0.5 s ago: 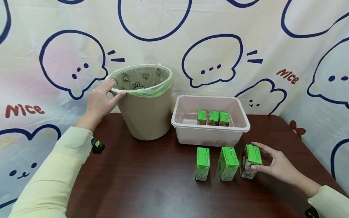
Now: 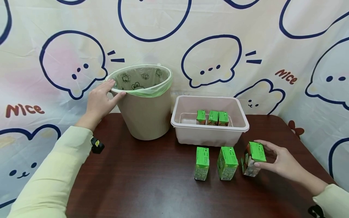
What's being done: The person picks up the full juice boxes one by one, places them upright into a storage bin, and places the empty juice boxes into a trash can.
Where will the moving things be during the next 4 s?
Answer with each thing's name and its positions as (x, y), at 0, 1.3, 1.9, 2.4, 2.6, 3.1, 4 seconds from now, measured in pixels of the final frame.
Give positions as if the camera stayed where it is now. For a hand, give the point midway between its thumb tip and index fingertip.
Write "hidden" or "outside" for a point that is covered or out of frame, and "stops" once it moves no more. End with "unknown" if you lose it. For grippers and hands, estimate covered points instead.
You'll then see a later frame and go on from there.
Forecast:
orange juice box with green top: (254, 159) (235, 118) (197, 85) (163, 62) (154, 60) (146, 69) (145, 76)
right hand: (250, 152) (233, 110) (194, 76) (162, 53) (152, 51) (139, 62) (140, 74)

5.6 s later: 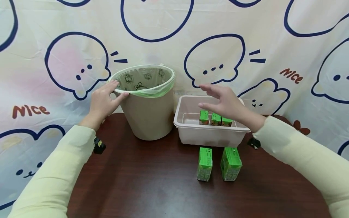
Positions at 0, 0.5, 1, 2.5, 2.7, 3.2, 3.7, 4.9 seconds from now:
green juice box: (231, 164) (231, 164) (231, 164) (232, 160) (232, 156) (229, 132) (207, 101) (150, 66)
right hand: (196, 96) (214, 125) (225, 148) (228, 153) (228, 148) (226, 126) (205, 94) (145, 57)

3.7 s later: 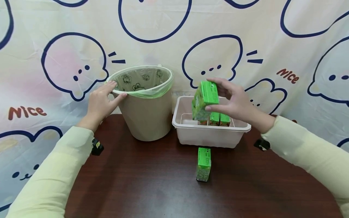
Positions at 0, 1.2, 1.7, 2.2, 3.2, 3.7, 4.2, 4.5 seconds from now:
green juice box: (205, 101) (148, 67) (148, 73) (148, 77) hidden hidden hidden hidden
right hand: (203, 94) (143, 58) (142, 67) (141, 74) (147, 77) (167, 90) (187, 117) (196, 134)

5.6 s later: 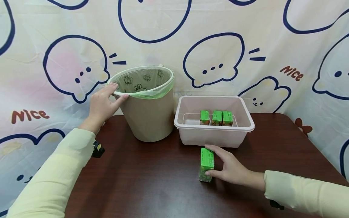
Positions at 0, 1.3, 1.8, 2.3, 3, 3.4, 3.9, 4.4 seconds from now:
green juice box: (206, 165) (188, 124) (169, 89) (156, 61) (149, 72) (148, 75) (145, 78) hidden
right hand: (201, 159) (184, 121) (164, 84) (152, 55) (143, 67) (143, 73) (140, 75) (142, 73)

